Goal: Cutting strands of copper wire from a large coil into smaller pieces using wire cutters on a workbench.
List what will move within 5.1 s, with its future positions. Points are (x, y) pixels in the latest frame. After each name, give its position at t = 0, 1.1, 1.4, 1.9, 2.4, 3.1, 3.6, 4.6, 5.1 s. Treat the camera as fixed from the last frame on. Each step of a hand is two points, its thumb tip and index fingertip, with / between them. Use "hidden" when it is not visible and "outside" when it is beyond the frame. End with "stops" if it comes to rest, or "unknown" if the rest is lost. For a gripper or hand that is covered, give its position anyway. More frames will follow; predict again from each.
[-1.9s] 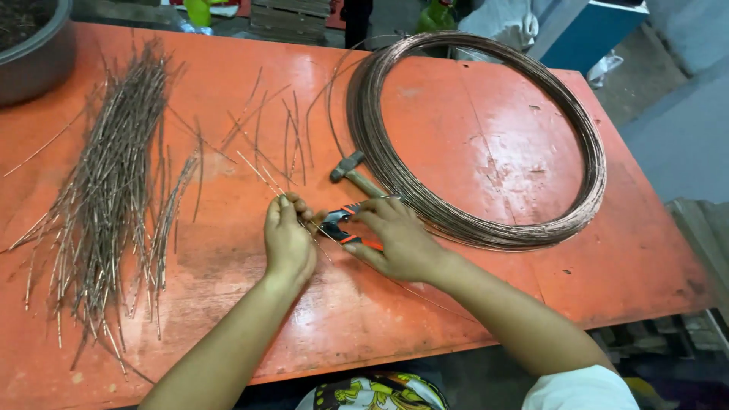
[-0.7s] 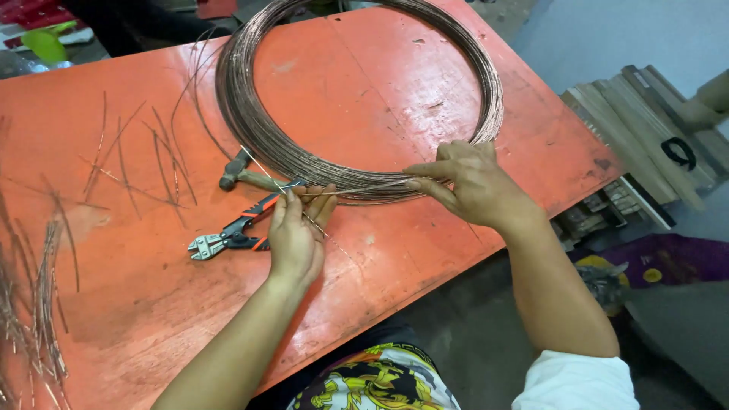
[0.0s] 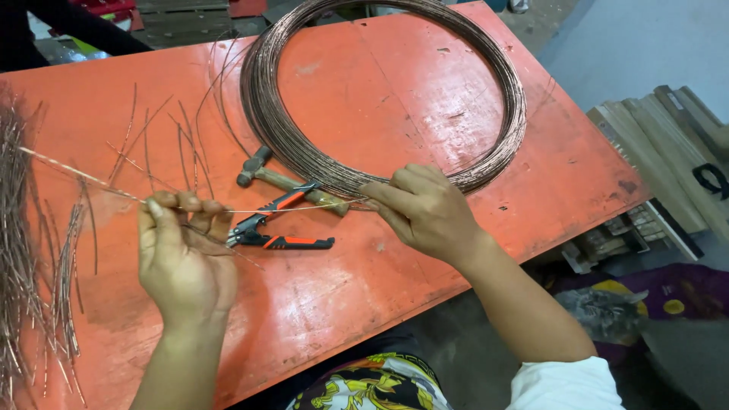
short copper wire piece: (142, 202) (193, 200) (201, 195) (231, 193) (122, 219) (114, 221) (108, 215) (95, 219) (93, 221)
long copper wire strand: (308, 207) (325, 200) (365, 202) (377, 204) (372, 265) (333, 330) (288, 342) (287, 329) (285, 332)
left hand: (150, 207)/(171, 204) (198, 198)/(215, 196) (201, 193)/(217, 193) (237, 192)/(251, 194) (123, 217)/(139, 217) (102, 199)/(118, 199) (101, 205)/(120, 195) (85, 210)/(97, 193) (85, 212)/(96, 196)
right hand: (370, 203)/(363, 193) (416, 171)/(430, 176) (466, 160)/(521, 151) (511, 92)/(533, 60) (459, 208)/(470, 196) (363, 279)/(367, 259) (207, 327)/(215, 323) (207, 297)/(218, 289) (278, 263)/(252, 209)

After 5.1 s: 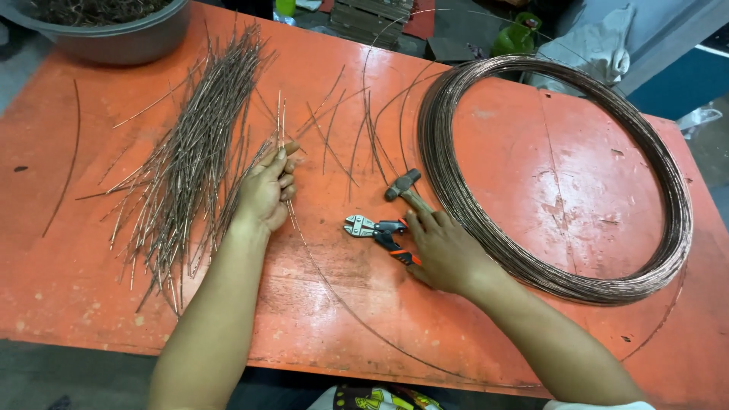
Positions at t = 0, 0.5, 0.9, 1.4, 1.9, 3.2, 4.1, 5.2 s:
orange and black wire cutters: (390, 232) (391, 230) (396, 226) (381, 210) (345, 218) (338, 226) (354, 153) (340, 170)
short copper wire piece: (282, 162) (280, 157) (277, 156) (278, 156) (273, 151) (273, 151) (300, 192) (292, 239)
long copper wire strand: (376, 334) (376, 330) (377, 330) (374, 333) (368, 336) (366, 338) (381, 295) (359, 345)
left hand: (283, 152)/(294, 143) (278, 149)/(288, 139) (275, 147)/(286, 136) (277, 149)/(290, 137) (271, 146)/(285, 134) (272, 144)/(286, 133) (296, 181)/(308, 173) (291, 231)/(303, 221)
right hand: (399, 271)/(400, 214) (413, 271)/(411, 214) (414, 249)/(405, 206) (403, 226)/(388, 196) (365, 235)/(355, 210) (353, 243)/(345, 222) (364, 187)/(363, 164) (359, 202)/(351, 185)

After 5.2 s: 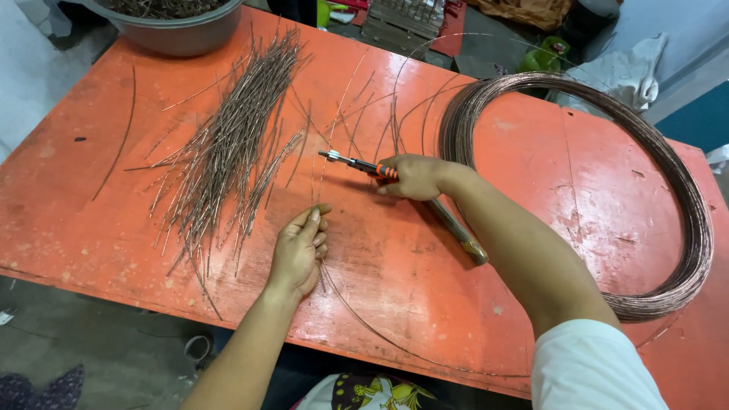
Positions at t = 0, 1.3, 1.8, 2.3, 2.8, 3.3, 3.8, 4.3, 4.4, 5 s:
orange and black wire cutters: (364, 166) (384, 214) (376, 213) (374, 214) (388, 174) (398, 146) (385, 156) (376, 165) (374, 164) (385, 164)
short copper wire piece: (317, 221) (310, 145) (314, 147) (318, 145) (317, 178) (363, 196) (342, 208) (334, 215) (334, 215) (322, 206)
long copper wire strand: (370, 328) (405, 302) (405, 304) (403, 303) (403, 264) (414, 276) (404, 313) (403, 321) (402, 322) (405, 309)
left hand: (316, 213)/(329, 205) (310, 141)/(321, 131) (314, 141)/(327, 133) (317, 141)/(329, 132) (321, 172)/(327, 164) (364, 193)/(375, 185) (344, 202)/(355, 193) (336, 212)/(348, 204) (336, 213)/(348, 205) (324, 202)/(335, 192)
right hand: (382, 194)/(375, 178) (407, 223)/(399, 206) (398, 227)/(386, 210) (403, 231)/(387, 207) (407, 193)/(401, 177) (412, 171)/(410, 149) (400, 180)/(395, 161) (393, 185)/(390, 169) (392, 186)/(389, 169) (402, 186)/(398, 177)

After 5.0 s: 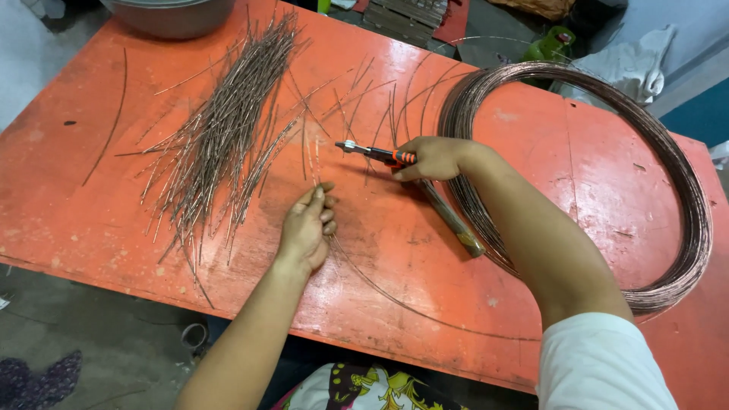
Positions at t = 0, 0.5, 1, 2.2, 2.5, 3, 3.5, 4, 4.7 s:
orange and black wire cutters: (382, 155) (381, 204) (378, 203) (390, 156) (390, 124) (395, 142) (385, 154) (384, 161) (393, 169)
short copper wire piece: (317, 196) (295, 140) (300, 139) (312, 160) (365, 180) (363, 197) (360, 205) (366, 210) (370, 212)
long copper wire strand: (399, 302) (411, 288) (409, 287) (410, 235) (417, 219) (422, 265) (429, 278) (438, 280) (450, 275)
left hand: (319, 192)/(330, 182) (296, 138)/(307, 129) (300, 136)/(313, 129) (312, 155)/(319, 148) (365, 169)/(375, 160) (364, 190)/(376, 184) (363, 201)/(376, 198) (367, 207)/(380, 205) (373, 207)/(383, 202)
right hand: (398, 177)/(395, 168) (403, 219)/(395, 205) (401, 218)/(394, 204) (409, 173)/(404, 151) (409, 151)/(407, 128) (411, 168)/(410, 154) (401, 174)/(398, 159) (400, 178)/(400, 166) (409, 192)/(410, 173)

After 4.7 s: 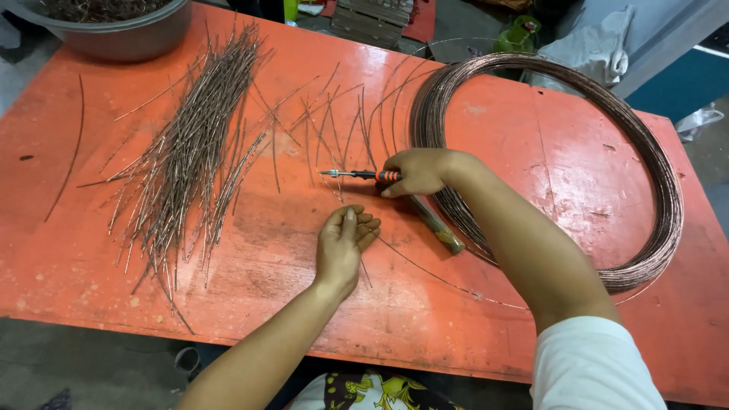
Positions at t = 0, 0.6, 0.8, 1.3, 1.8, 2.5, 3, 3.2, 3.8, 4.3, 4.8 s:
orange and black wire cutters: (366, 174) (420, 206) (429, 199) (421, 226) (406, 216) (391, 210) (389, 228) (386, 233) (378, 236) (368, 240) (365, 243)
short copper wire piece: (347, 219) (358, 198) (358, 196) (368, 185) (366, 179) (344, 164) (358, 132) (360, 126) (362, 122) (357, 135) (355, 136)
long copper wire strand: (433, 274) (478, 257) (483, 257) (521, 275) (564, 295) (726, 310) outside outside outside (532, 286) (535, 288)
left hand: (349, 213)/(360, 208) (362, 196)/(360, 192) (362, 190)/(360, 185) (374, 179)/(369, 164) (369, 179)/(361, 150) (343, 164)/(348, 159) (378, 142)/(375, 143) (391, 139)/(383, 140) (385, 136)/(374, 137) (375, 146)/(371, 140) (376, 144)/(374, 139)
right hand: (383, 196)/(384, 176) (429, 227)/(435, 207) (438, 222)/(445, 206) (452, 242)/(439, 228) (430, 238)/(422, 217) (406, 235)/(407, 211) (412, 250)/(408, 220) (412, 254)/(406, 222) (397, 255)/(393, 224) (393, 257)/(382, 221) (391, 263)/(380, 226)

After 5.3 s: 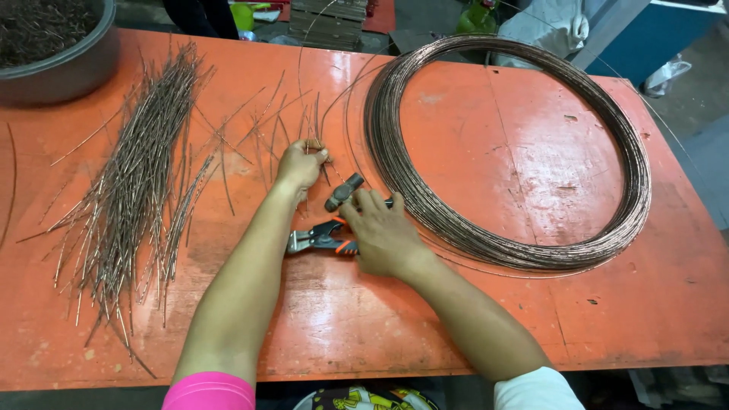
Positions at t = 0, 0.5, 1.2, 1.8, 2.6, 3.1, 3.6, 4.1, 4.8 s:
orange and black wire cutters: (327, 237) (335, 220) (332, 215) (321, 217) (347, 236) (312, 186) (291, 190) stops
short copper wire piece: (306, 148) (308, 148) (314, 147) (319, 155) (317, 183) (324, 213) (332, 220) (248, 179) (243, 166)
long copper wire strand: (513, 277) (517, 276) (520, 275) (523, 285) (569, 332) (435, 331) (418, 319) (425, 307) (410, 318)
left hand: (331, 155)/(327, 149) (331, 151)/(327, 145) (337, 153)/(332, 147) (338, 173)/(332, 166) (322, 175)/(310, 174) (334, 219)/(327, 212) (342, 235)/(337, 226) (261, 176)/(263, 176) (250, 158)/(268, 156)
right hand: (361, 258)/(345, 215) (363, 242)/(360, 211) (360, 237)/(357, 211) (348, 239)/(345, 208) (366, 262)/(350, 225) (325, 208)/(335, 167) (307, 133)/(319, 127) (307, 175)/(299, 161) (281, 185)/(271, 166)

